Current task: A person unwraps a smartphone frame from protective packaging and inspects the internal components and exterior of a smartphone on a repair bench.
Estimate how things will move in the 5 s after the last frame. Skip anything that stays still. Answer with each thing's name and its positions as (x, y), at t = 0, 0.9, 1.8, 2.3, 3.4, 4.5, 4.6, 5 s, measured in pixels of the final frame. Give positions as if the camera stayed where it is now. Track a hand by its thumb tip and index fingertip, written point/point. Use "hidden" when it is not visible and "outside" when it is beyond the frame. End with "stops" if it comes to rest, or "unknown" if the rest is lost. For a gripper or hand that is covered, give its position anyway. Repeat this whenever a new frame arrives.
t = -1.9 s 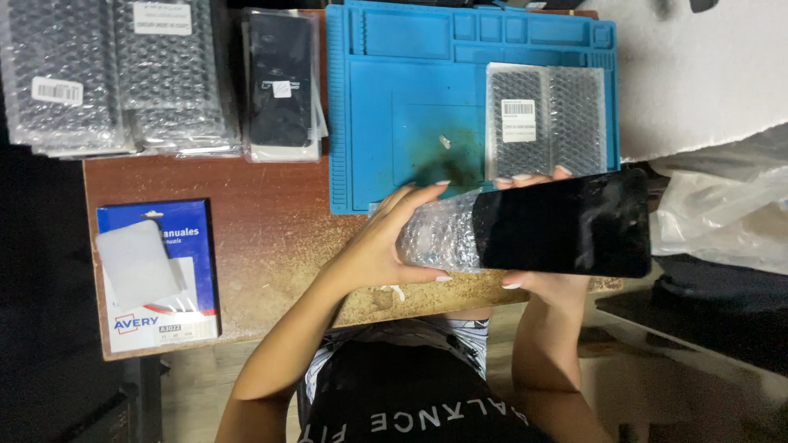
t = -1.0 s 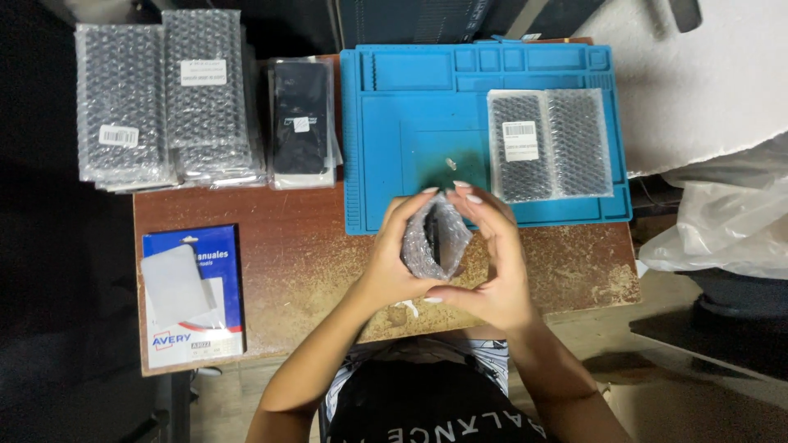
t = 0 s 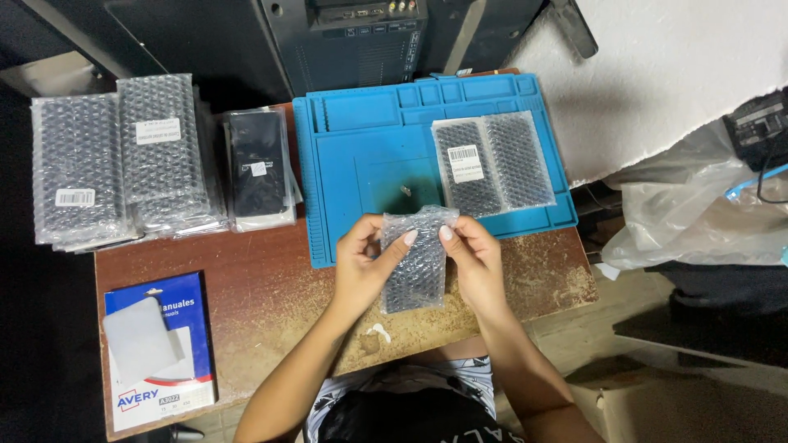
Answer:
bubble wrap pouch: (414, 260) (516, 175) (515, 171) (508, 175) (522, 169) stops
bubble wrap pouch with label and blue marking: (161, 145) (161, 145) (161, 145) (157, 132) (307, 192) (385, 179) (378, 173) (231, 117)
left hand: (415, 235)/(401, 231) (297, 191)/(295, 185) (202, 162)/(144, 148) (201, 164)/(161, 155) (261, 141)/(236, 109) (390, 169)/(419, 142) (393, 157)/(409, 132) (208, 137)/(261, 70)
right hand: (445, 226)/(439, 223) (556, 119)/(549, 142) (534, 121)/(533, 146) (472, 160)/(541, 120) (488, 150)/(545, 113) (407, 127)/(418, 93) (420, 113)/(423, 81) (371, 125)/(356, 108)

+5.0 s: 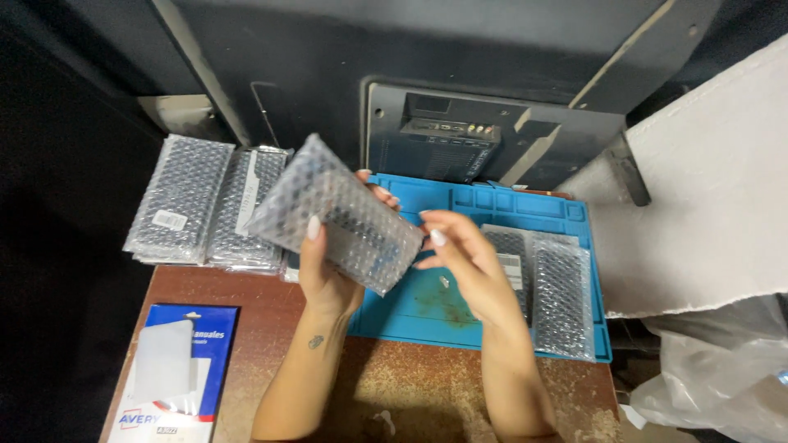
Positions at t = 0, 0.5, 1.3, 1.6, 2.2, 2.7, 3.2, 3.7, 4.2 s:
bubble wrap pouch with label and blue marking: (337, 218) (273, 234) (361, 252) (378, 256) (438, 328) (440, 350) stops
smartphone frame with screen and flex cable: hidden (338, 244) (461, 252) (518, 247) (515, 253) (510, 255) (497, 261) (486, 262) (478, 263)
left hand: (312, 226)/(365, 177) (254, 258)/(288, 176) (368, 284)/(349, 225) (380, 284)/(359, 235) (438, 379)/(444, 309) (470, 341)/(431, 316) (441, 301)/(445, 271) (427, 287)/(431, 271) (425, 283)/(421, 267)
right hand: (439, 235)/(427, 215) (403, 222)/(367, 232) (533, 214)/(520, 214) (614, 221)/(592, 210) (613, 213)/(588, 210) (605, 218)/(579, 199) (609, 243)/(579, 219) (565, 268)/(551, 237) (485, 280)/(547, 236)

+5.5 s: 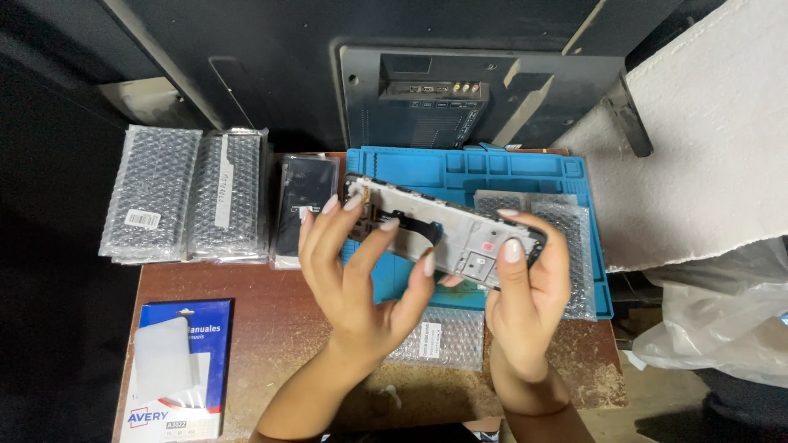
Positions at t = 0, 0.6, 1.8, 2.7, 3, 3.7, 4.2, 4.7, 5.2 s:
smartphone frame with screen and flex cable: (443, 234) (471, 239) (437, 262) (437, 279) (449, 292) (459, 292) (469, 296) (481, 299) (475, 308)
left hand: (423, 257)/(390, 231) (282, 227)/(288, 225) (406, 268)/(397, 228) (434, 283)/(389, 296) (438, 293)/(394, 312) (450, 307)/(460, 275) (439, 311)/(450, 315) (465, 311)/(429, 282) (465, 320)/(451, 266)
right hand: (511, 244)/(510, 222) (555, 236)/(537, 211) (500, 252)/(476, 232) (499, 256)/(475, 234) (492, 262)/(479, 235) (495, 257)/(483, 233) (511, 277)/(501, 248) (528, 292)/(519, 262) (513, 293)/(498, 267)

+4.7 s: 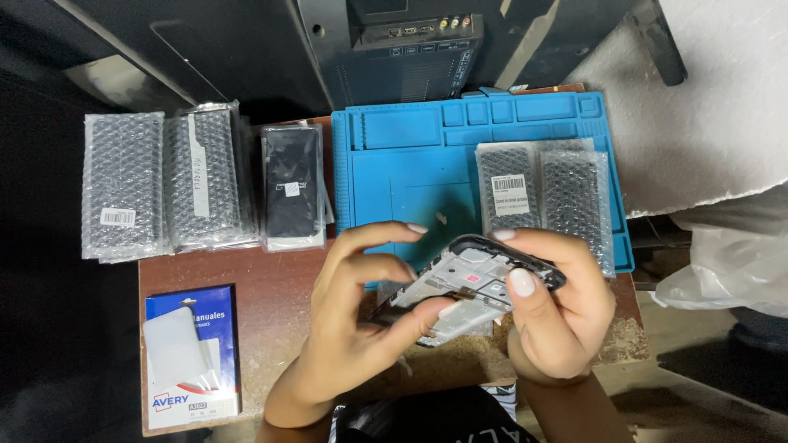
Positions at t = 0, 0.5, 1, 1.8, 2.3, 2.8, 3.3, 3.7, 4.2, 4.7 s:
smartphone frame with screen and flex cable: (468, 288) (463, 296) (442, 308) (444, 308) (442, 309) (444, 324) (439, 292) (367, 237) (370, 234) (397, 222)
left hand: (447, 305)/(403, 276) (451, 311)/(432, 251) (440, 309)/(423, 275) (433, 315)/(419, 282) (433, 319)/(418, 283) (440, 330)/(422, 294) (431, 303)/(419, 247) (355, 250)/(321, 216) (354, 272)/(322, 186) (360, 262)/(371, 201)
right hand: (523, 275)/(514, 236) (506, 277)/(490, 245) (527, 251)/(461, 235) (483, 304)/(479, 250) (482, 309)/(472, 259) (491, 282)/(469, 251) (485, 240)/(463, 204) (430, 272)/(409, 237) (425, 312)/(400, 250) (446, 326)/(431, 259)

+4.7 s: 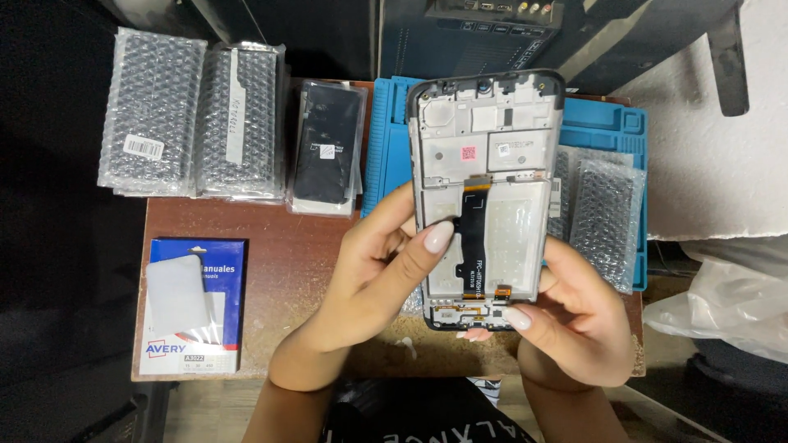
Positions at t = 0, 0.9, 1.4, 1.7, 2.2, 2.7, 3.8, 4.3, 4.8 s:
smartphone frame with screen and flex cable: (481, 201) (455, 175) (451, 175) (452, 176) (454, 173) (450, 176) (389, 215) (413, 247) (432, 275)
left hand: (446, 235)/(461, 174) (423, 216)/(435, 176) (413, 218)/(426, 173) (412, 221)/(422, 180) (407, 224)/(418, 177) (406, 224)/(416, 180) (413, 247)/(393, 200) (420, 286)/(406, 234) (465, 272)/(438, 260)
right hand: (514, 314)/(499, 245) (446, 305)/(499, 205) (447, 305)/(489, 202) (446, 306)/(488, 199) (435, 305)/(485, 198) (439, 297)/(479, 198) (462, 280)/(462, 280) (483, 297)/(476, 298) (503, 313)/(496, 312)

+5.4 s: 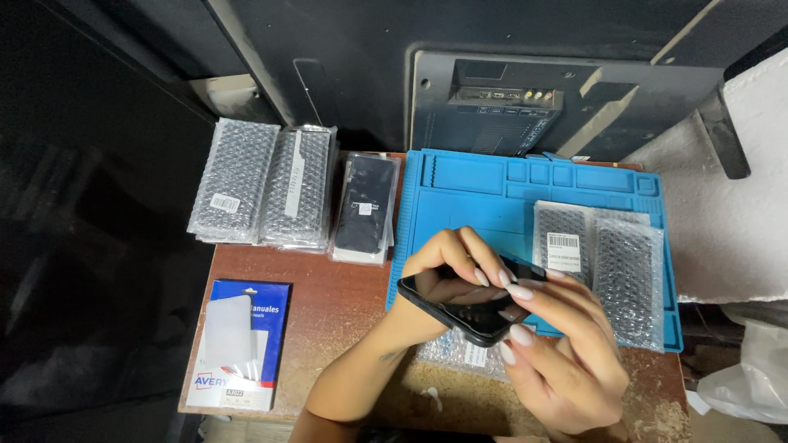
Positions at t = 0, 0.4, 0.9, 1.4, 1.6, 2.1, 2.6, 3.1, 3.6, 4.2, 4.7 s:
smartphone frame with screen and flex cable: (468, 298) (481, 290) (488, 294) (489, 295) (491, 298) (494, 291) (496, 292) (513, 296) (477, 299) (476, 310) (474, 314)
left hand: (497, 290)/(472, 282) (492, 278)/(472, 283) (462, 268)/(458, 283) (484, 284)/(471, 292) (487, 288)/(473, 296) (453, 294)/(477, 288) (455, 287)/(490, 283) (481, 306)/(466, 279) (451, 296)/(404, 268) (446, 320)/(388, 309) (447, 325)/(400, 321)
right hand: (511, 340)/(512, 329) (528, 341)/(542, 308) (538, 332)/(555, 309) (535, 358)/(552, 350) (532, 359)/(552, 354) (494, 338)/(513, 339) (492, 321)/(510, 312) (587, 337)/(607, 331) (569, 362)/(587, 350) (556, 346)/(592, 338) (534, 339)/(542, 342)

